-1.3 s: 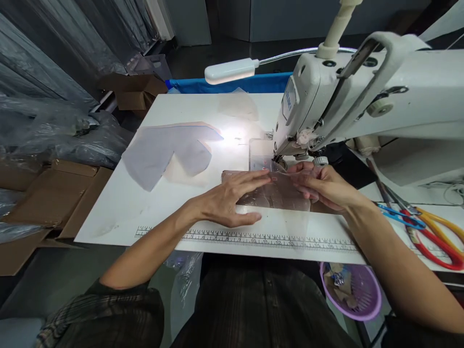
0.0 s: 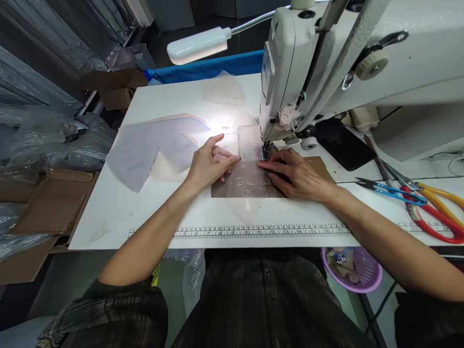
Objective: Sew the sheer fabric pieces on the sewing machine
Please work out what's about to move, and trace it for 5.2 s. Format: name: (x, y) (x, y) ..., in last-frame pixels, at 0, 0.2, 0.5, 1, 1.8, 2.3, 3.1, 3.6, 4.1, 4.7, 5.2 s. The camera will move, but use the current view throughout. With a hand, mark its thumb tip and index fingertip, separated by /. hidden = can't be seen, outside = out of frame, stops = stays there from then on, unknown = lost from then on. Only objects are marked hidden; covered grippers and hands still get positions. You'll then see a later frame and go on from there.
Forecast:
sheer pale pink fabric piece: (248, 186) (248, 187) (248, 187) (248, 186) (249, 182) (250, 182) (249, 178) (249, 164) (248, 161) (247, 156) (245, 150)
left hand: (240, 161)/(225, 135) (241, 168)/(230, 144) (241, 167)/(232, 146) (238, 164)/(230, 145) (259, 167)/(266, 157) (260, 172)/(267, 157) (262, 172)/(264, 156) (261, 187)/(261, 184) (263, 182)/(262, 186) (265, 181)/(260, 183) (262, 180)/(263, 178)
right hand: (270, 177)/(256, 166) (270, 177)/(258, 168) (272, 175)/(260, 167) (274, 185)/(259, 181) (275, 179)/(261, 176) (274, 179)/(260, 174) (275, 178)/(262, 172) (275, 177)/(261, 167) (276, 177)/(264, 167) (275, 177)/(261, 167) (279, 173)/(266, 164)

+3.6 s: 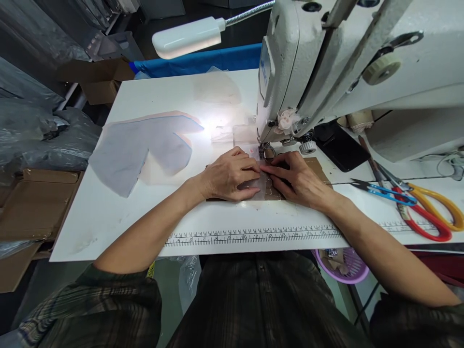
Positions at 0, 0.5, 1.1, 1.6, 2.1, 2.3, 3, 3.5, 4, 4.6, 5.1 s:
sheer pale pink fabric piece: (245, 166) (244, 163) (243, 158) (241, 151) (240, 148) (240, 145) (237, 144) (236, 141) (235, 136) stops
left hand: (257, 190)/(257, 187) (260, 185)/(259, 188) (261, 184)/(257, 185) (259, 183)/(260, 180) (259, 176)/(259, 179) (259, 177)/(258, 179) (257, 181)/(258, 175) (255, 179)/(260, 168) (254, 174)/(259, 162) (255, 175)/(260, 160) (254, 173)/(260, 157)
right hand: (272, 179)/(258, 169) (272, 180)/(260, 169) (272, 179)/(258, 169) (276, 176)/(262, 166) (278, 171)/(264, 166) (276, 174)/(261, 166) (272, 176)/(258, 165) (271, 176)/(258, 166) (282, 168)/(268, 158) (284, 145)/(278, 163) (282, 167)/(276, 157)

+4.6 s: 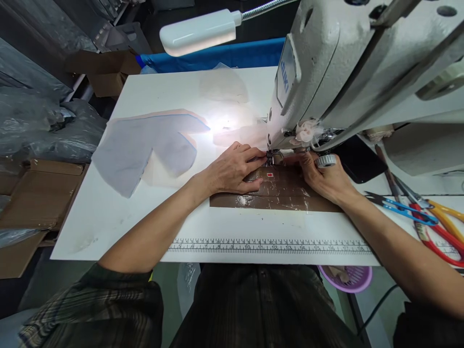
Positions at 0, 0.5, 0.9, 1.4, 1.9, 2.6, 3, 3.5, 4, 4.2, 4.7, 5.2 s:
sheer pale pink fabric piece: (243, 137) (242, 138) (242, 136) (241, 136) (234, 130) (227, 122) (236, 111) (230, 110) stops
sheer pale pink fabric panel: hidden hidden hidden hidden hidden hidden hidden hidden (151, 153) (151, 153) (149, 154) (139, 156)
left hand: (262, 181)/(268, 165) (261, 179)/(268, 162) (259, 175)/(271, 139) (261, 174)/(271, 144) (245, 102)/(240, 123) (210, 114)/(212, 114) (219, 103)/(223, 96) (212, 110)/(213, 103) (122, 141)/(124, 140) (120, 143)/(126, 140) (115, 140)/(120, 139) (138, 150)/(102, 113)
right hand: (296, 152)/(286, 169) (292, 174)/(285, 163) (296, 171)/(287, 166) (296, 172)/(286, 161) (295, 171)/(285, 162) (292, 173)/(284, 163) (292, 172)/(282, 163) (292, 174)/(281, 165) stops

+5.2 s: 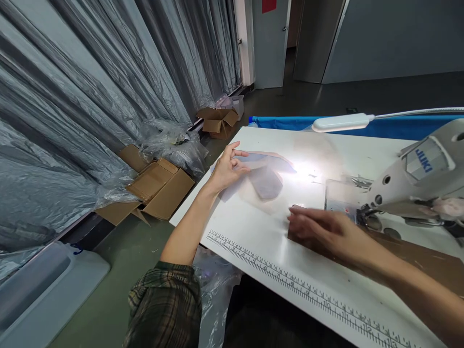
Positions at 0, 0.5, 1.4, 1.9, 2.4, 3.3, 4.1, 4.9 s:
sheer pale pink fabric piece: (319, 160) (319, 160) (319, 160) (319, 160) (330, 162) (332, 154) stops
sheer pale pink fabric panel: (248, 174) (258, 186) (378, 265) outside (365, 257) (368, 256) (325, 237) (322, 238)
left hand: (250, 170)/(242, 145) (249, 167)/(244, 150) (264, 175)/(260, 167) (300, 187)/(305, 179) (344, 193)/(351, 197) (341, 277)/(355, 246) (325, 223)/(315, 193) (317, 219)/(306, 193)

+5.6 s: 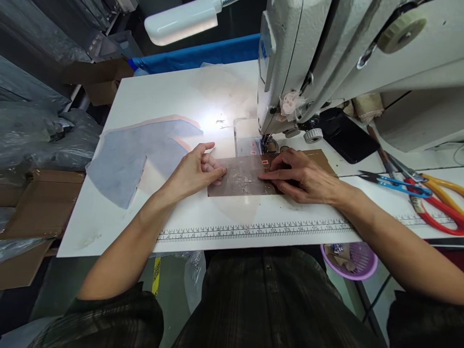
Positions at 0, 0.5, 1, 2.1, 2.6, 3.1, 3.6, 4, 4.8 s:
sheer pale pink fabric panel: (241, 184) (242, 177) (244, 177) (247, 165) (246, 162) (245, 158) stops
left hand: (227, 172)/(216, 146) (252, 165)/(254, 161) (256, 165)/(263, 148) (260, 173)/(258, 168) (257, 173)/(260, 160) (256, 163)/(257, 148) (256, 187)/(254, 186) (256, 183)/(253, 186) (261, 185)/(257, 187)
right hand: (275, 182)/(258, 180) (274, 184)/(258, 182) (274, 177)/(259, 172) (276, 177)/(261, 171) (275, 175)/(260, 166) (275, 171)/(261, 159) (283, 161)/(274, 162) (279, 168)/(262, 162) (278, 169)/(261, 163)

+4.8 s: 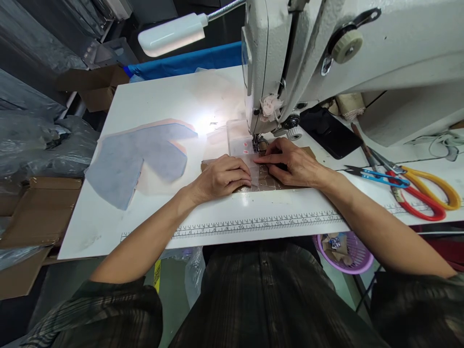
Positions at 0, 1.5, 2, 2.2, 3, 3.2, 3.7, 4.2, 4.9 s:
sheer pale pink fabric panel: (238, 156) (231, 143) (230, 138) (230, 137) (228, 130) (227, 129) (227, 123) (214, 101) (206, 105)
left hand: (253, 182)/(250, 185) (248, 190)/(253, 174) (249, 182)/(254, 162) (249, 181)/(254, 159) (250, 175)/(253, 150) (251, 175)/(254, 150) (244, 140)/(245, 131) (222, 86)/(221, 84) (190, 106)/(192, 110)

